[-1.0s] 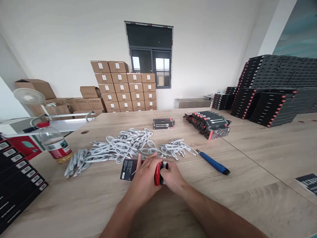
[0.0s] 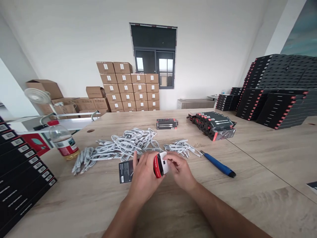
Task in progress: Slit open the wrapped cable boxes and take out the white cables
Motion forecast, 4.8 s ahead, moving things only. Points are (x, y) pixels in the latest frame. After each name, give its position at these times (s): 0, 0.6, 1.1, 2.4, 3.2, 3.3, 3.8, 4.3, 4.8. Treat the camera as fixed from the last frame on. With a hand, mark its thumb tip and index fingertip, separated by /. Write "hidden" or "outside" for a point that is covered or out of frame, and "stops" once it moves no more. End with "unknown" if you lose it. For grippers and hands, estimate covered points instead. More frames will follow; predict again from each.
black and red cable box: (140, 169) (130, 173) (136, 172) (124, 179) (126, 182) (127, 181) (144, 169) (159, 167) (163, 170)
coiled white cable: hidden hidden hidden (162, 163) (183, 149) (182, 148) (181, 148) hidden hidden
left hand: (159, 172)/(161, 156) (150, 169)/(156, 156) (156, 170)/(160, 156) (147, 173)/(152, 155) (152, 179)/(155, 158) (153, 177)/(155, 157) (161, 165)/(152, 145) (150, 156)/(148, 148) (153, 162)/(150, 154)
right hand: (169, 160)/(163, 160) (160, 164)/(157, 163) (163, 161)/(162, 164) (173, 155)/(173, 152) (185, 146)/(184, 142) (182, 147)/(181, 142) (168, 158)/(167, 146) (166, 168)/(167, 150) (174, 160)/(176, 151)

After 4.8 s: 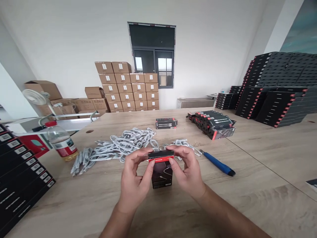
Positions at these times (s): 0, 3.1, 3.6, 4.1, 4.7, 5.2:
black and red cable box: (166, 122) (166, 122) (166, 122) (164, 125) (159, 167) (140, 159)
clear plastic wrap: hidden hidden hidden (163, 125) (159, 167) (140, 159)
left hand: (151, 162)/(147, 154) (128, 153)/(135, 140) (158, 176)/(161, 171) (160, 176)/(163, 174) (152, 159)/(164, 163) (131, 155)/(145, 151)

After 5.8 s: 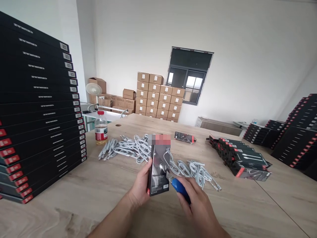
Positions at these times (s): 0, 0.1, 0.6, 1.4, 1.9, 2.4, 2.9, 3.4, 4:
black and red cable box: (160, 166) (161, 167) (163, 169) (163, 169) (172, 183) (169, 176) (166, 170) (149, 161) (152, 162)
blue utility knife: (181, 189) (181, 189) (179, 190) (179, 189) (187, 178) (192, 172) (191, 179) (186, 185) (181, 190)
clear plastic wrap: (160, 166) (161, 167) (163, 169) (163, 169) (172, 183) (169, 176) (166, 170) (149, 161) (152, 162)
left hand: (155, 158)/(166, 160) (156, 159)/(167, 161) (157, 160)/(169, 165) (158, 160)/(169, 164) (169, 165)/(180, 185) unknown
right hand: (181, 191)/(175, 178) (181, 191)/(176, 180) (180, 192)/(174, 183) (179, 191)/(174, 182) (188, 181)/(184, 172) (190, 177)/(189, 165) (191, 181)/(187, 171) (186, 186)/(183, 178) (185, 194)/(179, 187)

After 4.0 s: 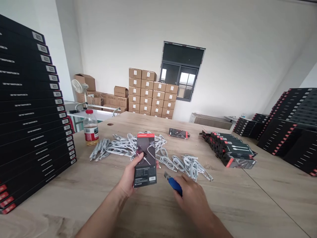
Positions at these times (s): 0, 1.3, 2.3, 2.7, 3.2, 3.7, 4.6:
black and red cable box: (146, 160) (149, 159) (148, 152) (147, 154) (138, 153) (141, 156) (148, 161)
blue utility knife: (175, 185) (183, 196) (183, 196) (183, 196) (180, 179) (169, 186) (169, 187)
clear plastic wrap: (146, 160) (149, 159) (148, 152) (147, 154) (138, 153) (141, 156) (148, 161)
left hand: (146, 155)/(154, 156) (144, 153)/(158, 152) (139, 147)/(153, 149) (142, 149)/(149, 148) (144, 157)/(140, 148) unknown
right hand: (179, 188)/(173, 182) (262, 212)/(258, 216) outside (216, 206)/(211, 200) (181, 191)/(179, 188) (167, 189)/(168, 188) (165, 190)/(167, 187)

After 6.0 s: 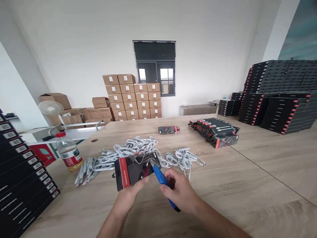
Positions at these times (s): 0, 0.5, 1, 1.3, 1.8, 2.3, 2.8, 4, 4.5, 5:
black and red cable box: (142, 172) (143, 173) (138, 177) (148, 188) (123, 171) (134, 173) (140, 177) (146, 170) (147, 177) (156, 188)
blue utility knife: (164, 184) (167, 177) (165, 181) (176, 163) (177, 203) stops
clear plastic wrap: (142, 172) (143, 173) (138, 177) (148, 188) (123, 171) (134, 173) (140, 177) (146, 171) (147, 177) (158, 187)
right hand: (163, 186)/(165, 184) (165, 179)/(166, 178) (166, 181)/(166, 180) (175, 165)/(177, 163) (175, 202)/(175, 193) (166, 179)/(168, 186) (178, 163)/(180, 170) outside (153, 183)/(159, 177) (181, 165)/(181, 170)

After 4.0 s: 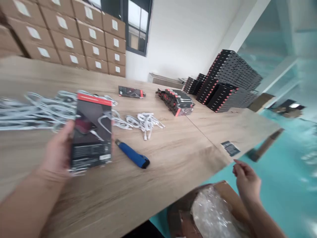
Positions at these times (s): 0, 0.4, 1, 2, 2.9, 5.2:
black and red cable box: (92, 132) (93, 140) (106, 151) (127, 169) (75, 132) (76, 138)
blue utility knife: (133, 154) (133, 154) (133, 154) (133, 154) (133, 154) (174, 159)
clear plastic wrap: (92, 134) (93, 140) (110, 149) hidden (99, 160) hidden
left hand: (76, 121)/(105, 125) (85, 130)/(103, 130) (104, 133)/(114, 147) (103, 165)/(136, 158) (66, 125)/(76, 125) (69, 131)/(77, 132)
right hand: (236, 164)/(233, 162) (102, 146)/(113, 140) (141, 129)/(140, 133) (144, 120)/(150, 125) (105, 159)/(106, 162) (177, 162)/(171, 155)

